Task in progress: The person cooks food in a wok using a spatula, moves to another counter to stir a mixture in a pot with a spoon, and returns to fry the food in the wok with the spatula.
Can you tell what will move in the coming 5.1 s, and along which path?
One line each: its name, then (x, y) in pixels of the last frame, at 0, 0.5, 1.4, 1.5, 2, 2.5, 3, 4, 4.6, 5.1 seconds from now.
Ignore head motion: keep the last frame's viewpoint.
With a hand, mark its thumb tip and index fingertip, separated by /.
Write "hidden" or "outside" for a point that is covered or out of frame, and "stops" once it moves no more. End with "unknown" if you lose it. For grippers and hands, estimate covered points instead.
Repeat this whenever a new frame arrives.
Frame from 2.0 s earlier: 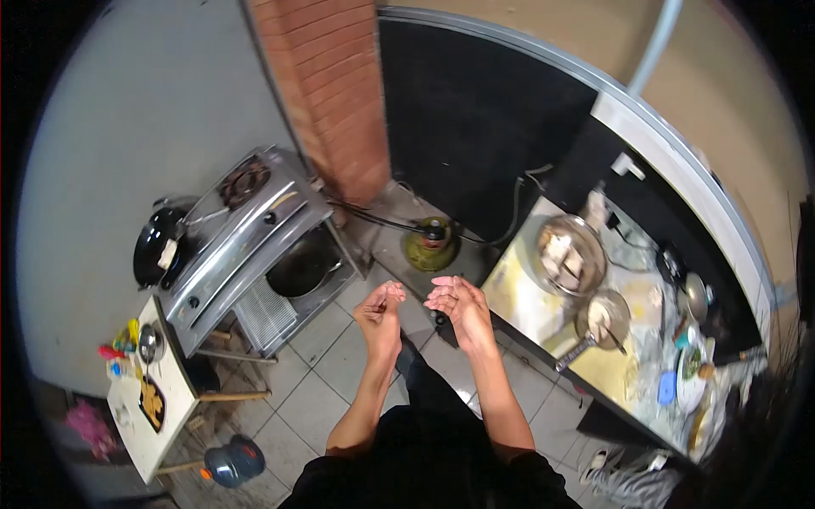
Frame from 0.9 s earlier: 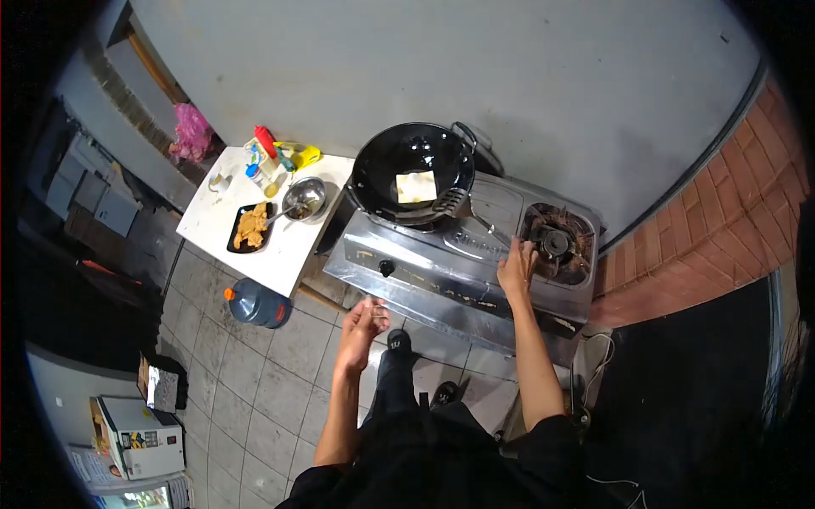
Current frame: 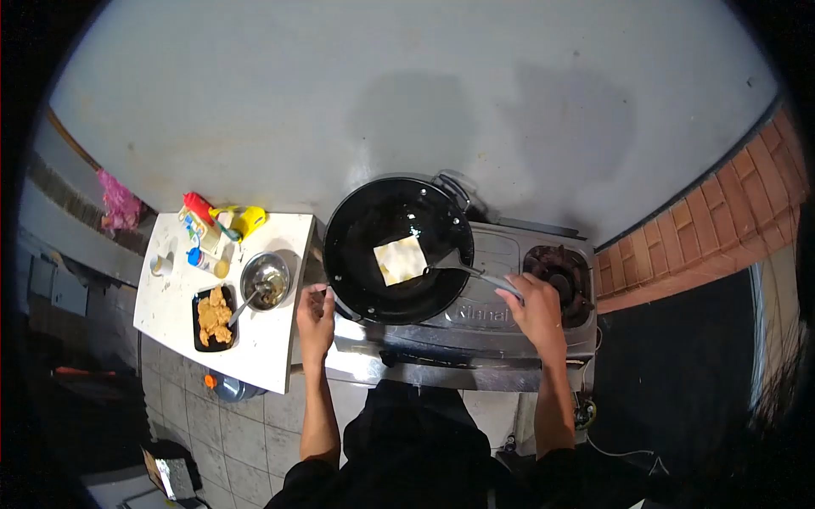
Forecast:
slotted spatula: (474, 272) (464, 256) (428, 240) (429, 242) (432, 253) (437, 245) (417, 269) stops
right hand: (502, 292)/(511, 280) (481, 239)/(490, 243) (445, 212)/(460, 223) (449, 216)/(463, 228) (458, 230)/(469, 244) (466, 235)/(472, 237) (463, 269)/(453, 275) (439, 264)/(442, 280) stops

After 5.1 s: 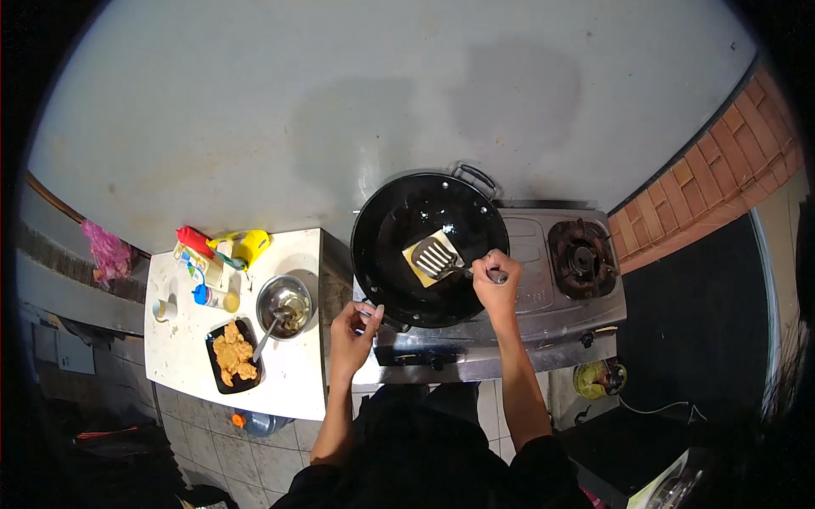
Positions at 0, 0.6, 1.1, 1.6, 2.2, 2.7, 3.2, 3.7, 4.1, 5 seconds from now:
right hand: (478, 259)/(486, 270) (478, 260)/(489, 272) (480, 259)/(489, 269) (477, 255)/(488, 266) (479, 254)/(488, 265) (480, 259)/(488, 268) (479, 255)/(490, 266) (496, 240)/(484, 267) (486, 245)/(478, 263) (479, 249)/(480, 262)

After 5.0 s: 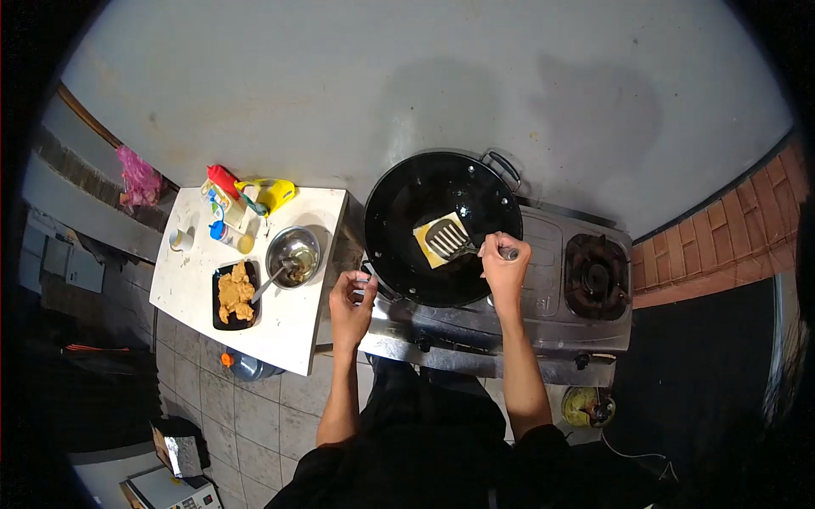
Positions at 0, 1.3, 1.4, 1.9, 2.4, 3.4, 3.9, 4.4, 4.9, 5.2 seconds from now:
slotted spatula: (470, 248) (472, 250) (472, 248) (470, 248) (471, 247) (471, 247) (472, 244) (475, 235) (487, 225) (488, 229)
right hand: (490, 238)/(489, 250) (504, 224)/(490, 244) (503, 224)/(489, 244) (491, 239)/(490, 252) (491, 239)/(492, 253) (491, 236)/(490, 251) (497, 229)/(491, 244) (516, 213)/(503, 226) (488, 210)/(498, 219) (501, 203)/(505, 219)

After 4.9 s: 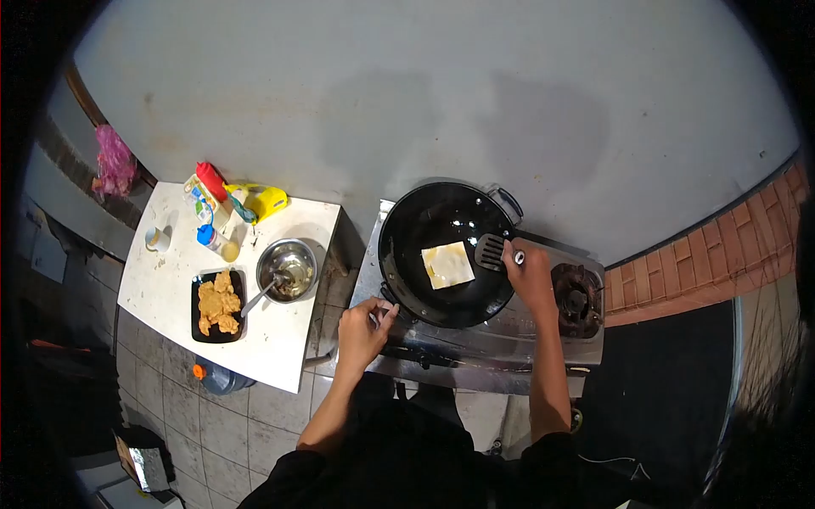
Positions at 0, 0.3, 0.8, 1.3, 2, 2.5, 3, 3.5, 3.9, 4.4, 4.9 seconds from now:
slotted spatula: (503, 257) (499, 259) (494, 273) (482, 279) (480, 282) (493, 289) (494, 289) (481, 287) (473, 281) (491, 286) (481, 284)
square folded pastry: (447, 265) (447, 265) (433, 264) (426, 258) (430, 253) (442, 262) (447, 266) (443, 263) (432, 253) (444, 264) (438, 261)
right hand: (507, 244)/(512, 252) (513, 237)/(514, 252) (516, 252)/(510, 268) (507, 264)/(500, 279) (505, 274)/(495, 287) (524, 278)/(509, 292) (519, 274)/(506, 286) (501, 274)/(492, 285) (503, 275)/(489, 283) (524, 279)/(508, 285) (506, 275)/(492, 285)

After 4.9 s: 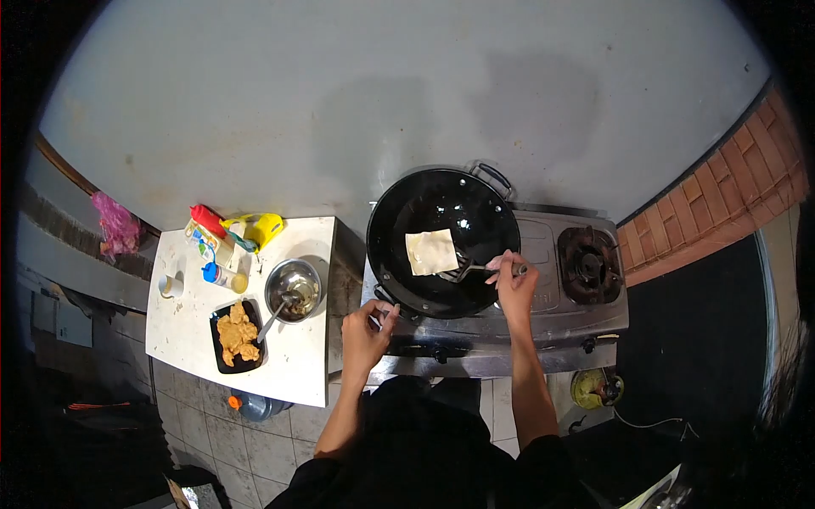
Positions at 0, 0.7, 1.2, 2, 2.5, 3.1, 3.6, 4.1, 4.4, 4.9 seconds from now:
slotted spatula: (478, 267) (490, 265) (502, 256) (456, 207) (489, 238) (473, 249) (488, 252) (496, 253) (499, 258) (473, 265)
square folded pastry: (430, 252) (446, 256) (462, 263) (416, 241) (420, 242) (423, 244) (448, 258) (440, 254) stops
right hand: (502, 253)/(489, 266) (521, 246)/(506, 257) (515, 220)/(510, 231) (468, 154)/(467, 176) (503, 204)/(500, 226) (498, 223)/(494, 245) (495, 219)/(500, 238) (503, 206)/(510, 228) (521, 218)/(517, 238) (504, 249)/(493, 263)

